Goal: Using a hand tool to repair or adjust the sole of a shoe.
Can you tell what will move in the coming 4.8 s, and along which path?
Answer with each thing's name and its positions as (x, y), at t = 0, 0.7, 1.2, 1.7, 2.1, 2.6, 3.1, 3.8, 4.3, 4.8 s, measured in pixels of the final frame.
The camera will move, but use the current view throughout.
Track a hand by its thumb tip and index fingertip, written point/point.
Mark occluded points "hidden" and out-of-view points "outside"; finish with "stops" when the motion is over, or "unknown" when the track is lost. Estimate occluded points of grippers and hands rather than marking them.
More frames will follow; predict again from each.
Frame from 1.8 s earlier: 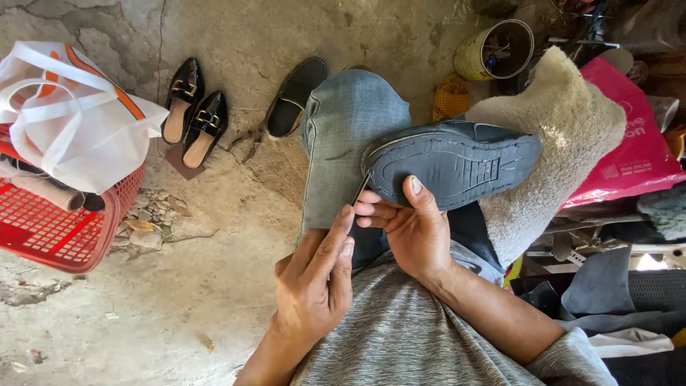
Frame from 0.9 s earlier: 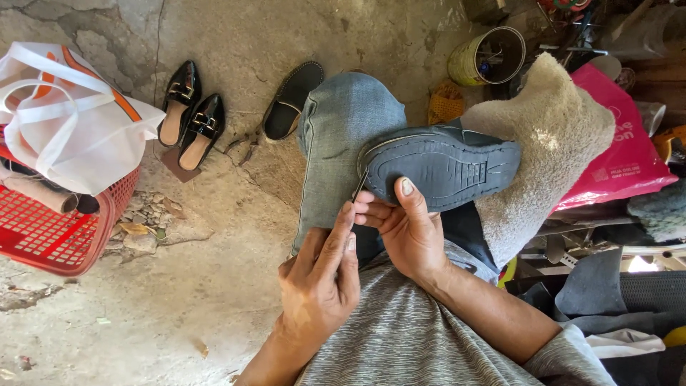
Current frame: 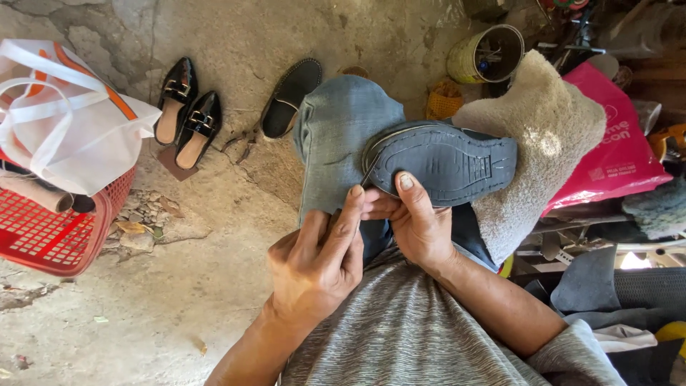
black leather shoe with grooved rubber sole: (439, 164) (457, 164) (444, 151) (440, 149) (436, 147) (435, 149) (435, 149) (461, 137) (471, 123) (478, 120)
wooden-handled metal gouge tool: (358, 189) (352, 192) (349, 195) (350, 192) (350, 185) (347, 184) (348, 184) (369, 186) (391, 170) (406, 156)
left hand: (350, 220)/(355, 191) (336, 230)/(339, 209) (341, 228)/(346, 203) (346, 224)/(349, 196) (336, 211)/(349, 184) (340, 204)/(355, 179) (347, 205)/(357, 179) (360, 213)/(369, 189) (373, 199)/(394, 173) (384, 177)/(410, 154)
right hand: (404, 180)/(379, 187) (393, 184)/(377, 178) (382, 184)/(368, 192) (383, 182)/(365, 192) (381, 186)/(361, 194) (381, 186)/(361, 189) (386, 184)/(367, 188) (390, 198)/(377, 213) (409, 175)/(391, 199) (410, 172)/(400, 187)

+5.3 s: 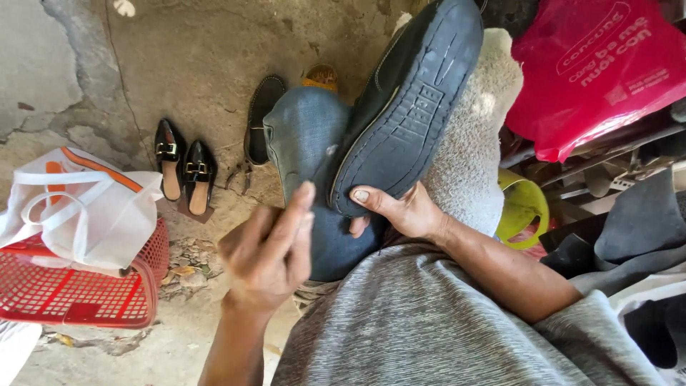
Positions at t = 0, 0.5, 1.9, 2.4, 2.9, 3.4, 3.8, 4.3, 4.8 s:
black leather shoe with grooved rubber sole: (407, 109) (413, 122) (405, 106) (405, 120) (377, 210) (316, 264) (338, 268) (326, 263) (305, 259)
wooden-handled metal gouge tool: (311, 188) (349, 190) (404, 119) (365, 101) (275, 233) (310, 356) (271, 348) (236, 330) (179, 342)
left hand: (311, 220)/(306, 199) (342, 220)/(347, 194) (401, 156)/(408, 121) (390, 120)/(354, 77) (336, 252)/(290, 229) (353, 317)/(322, 341) (340, 314)/(305, 324) (309, 294)/(275, 306) (248, 325)/(209, 309)
right hand: (355, 194)/(348, 203) (360, 208)/(365, 223) (358, 207)/(360, 225) (358, 215)/(365, 233) (391, 335)/(352, 281) (374, 283)/(372, 261) (406, 271)/(406, 274) (384, 303)/(394, 279) (500, 340)/(470, 350)

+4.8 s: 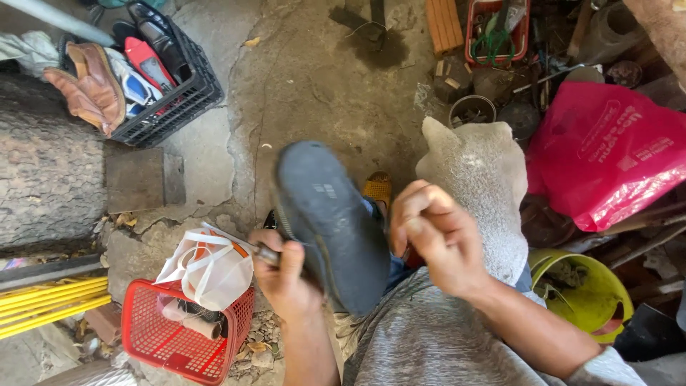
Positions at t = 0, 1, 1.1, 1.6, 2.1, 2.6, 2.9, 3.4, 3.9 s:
black leather shoe with grooved rubber sole: (330, 223) (331, 196) (359, 167) (401, 135) (407, 136) (324, 156) (321, 161) (329, 155) (412, 170)
wooden-handled metal gouge tool: (260, 252) (261, 225) (272, 229) (351, 267) (323, 281) (296, 249) (299, 253) (311, 247) (392, 238)
left hand: (295, 249)/(277, 246) (295, 221)/(273, 192) (305, 221)/(287, 194) (376, 241)/(367, 233) (353, 256)/(352, 257) (339, 241)/(333, 243) (341, 243)/(342, 255) (351, 238)/(343, 253) (413, 236)/(387, 240)
right hand: (407, 217)/(403, 239) (387, 250)/(361, 205) (400, 229)/(383, 187) (423, 217)/(421, 175) (419, 209)/(414, 168) (393, 239)/(390, 200) (363, 267)/(357, 259) (425, 250)/(404, 253) (448, 168)/(393, 177)

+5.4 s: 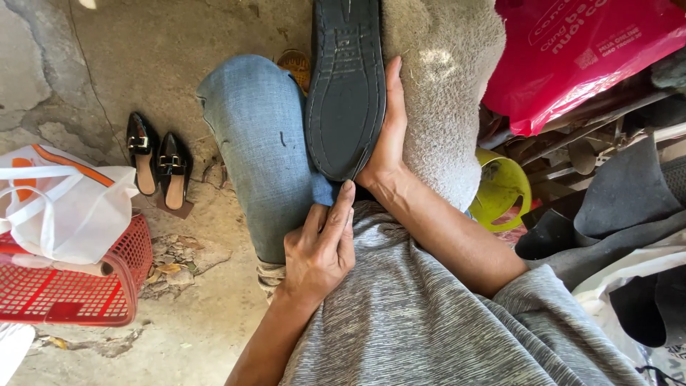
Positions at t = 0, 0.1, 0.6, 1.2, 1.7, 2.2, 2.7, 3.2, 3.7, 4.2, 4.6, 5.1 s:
black leather shoe with grooved rubber sole: (345, 75) (348, 73) (345, 70) (355, 61) (356, 63) (355, 77) (369, 131) (362, 163) (363, 161) (359, 158) (359, 153) (357, 147)
wooden-handled metal gouge tool: (350, 182) (351, 181) (360, 164) (372, 166) (388, 132) (389, 157) (353, 224) (312, 268) (320, 250) (321, 237) (327, 230) (331, 218)
left hand: (350, 213)/(347, 187) (350, 210)/(349, 185) (362, 194)/(358, 168) (371, 200)/(377, 168) (390, 168)/(394, 134) (388, 193)/(397, 159) (348, 260)/(352, 228) (326, 292)/(329, 264) (327, 276)/(333, 247) (330, 258)/(335, 228) (335, 243)/(346, 209) (346, 224)/(353, 191)
right hand: (400, 64)/(333, 60) (401, 65)/(335, 62) (394, 63)/(344, 67) (396, 63)/(372, 45) (388, 73)/(391, 49) (394, 99)/(369, 82) (388, 188)/(382, 148) (375, 231)/(366, 185) (367, 225)/(354, 190) (368, 220)/(356, 188) (368, 213)/(357, 196) (367, 206)/(358, 193)

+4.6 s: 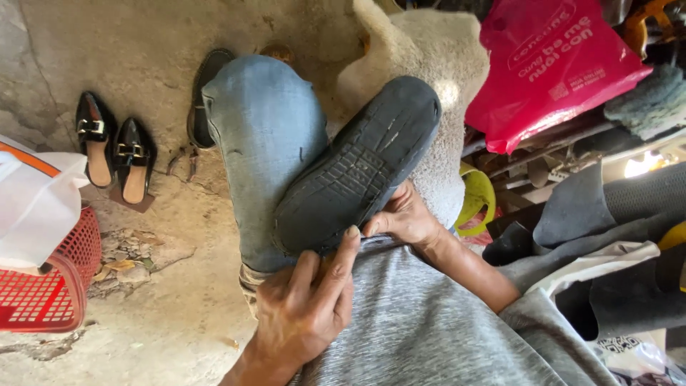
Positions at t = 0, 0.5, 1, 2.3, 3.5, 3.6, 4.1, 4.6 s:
black leather shoe with grooved rubber sole: (359, 168) (358, 163) (360, 162) (355, 161) (350, 161) (351, 160) (352, 153) (340, 143)
wooden-handled metal gouge tool: (333, 252) (338, 240) (341, 243) (349, 225) (392, 174) (394, 172) (404, 155) (350, 184)
left hand: (339, 264)/(354, 233) (351, 245)/(364, 215) (356, 251)/(367, 218) (360, 230)/(373, 200) (387, 214)/(394, 177) (387, 211)/(394, 174) (392, 189)/(405, 155) (441, 178)/(468, 116)
right hand: (366, 230)/(354, 211) (365, 223)/(355, 208) (373, 214)/(357, 187) (375, 203)/(353, 177) (367, 211)/(351, 204) (367, 209)/(350, 199) (371, 202)/(350, 204) (371, 205)/(349, 184)

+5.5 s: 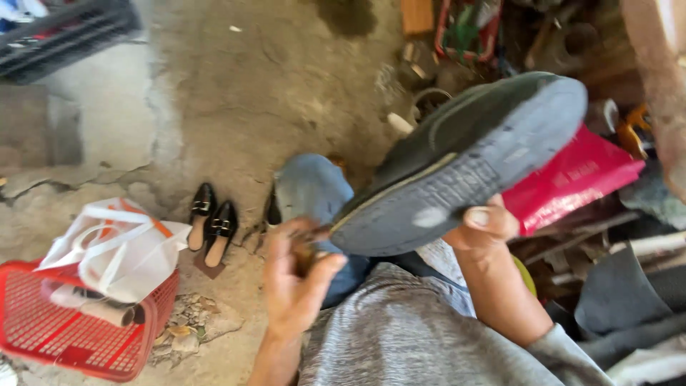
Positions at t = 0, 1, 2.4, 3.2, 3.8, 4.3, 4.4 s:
black leather shoe with grooved rubber sole: (456, 166) (454, 170) (385, 194) (389, 191) stops
wooden-handled metal gouge tool: (307, 251) (300, 233) (336, 248) (354, 223) (356, 218) (362, 210) (358, 216)
left hand: (340, 258)/(310, 223) (340, 239)/(317, 233) (337, 270)/(336, 251) (352, 245)/(353, 223) (352, 238)/(357, 217) (364, 235)/(362, 211) (359, 240)/(359, 217)
right hand: (474, 219)/(430, 208) (428, 211)/(432, 171) (381, 214)/(379, 200) (382, 213)/(380, 204) stops

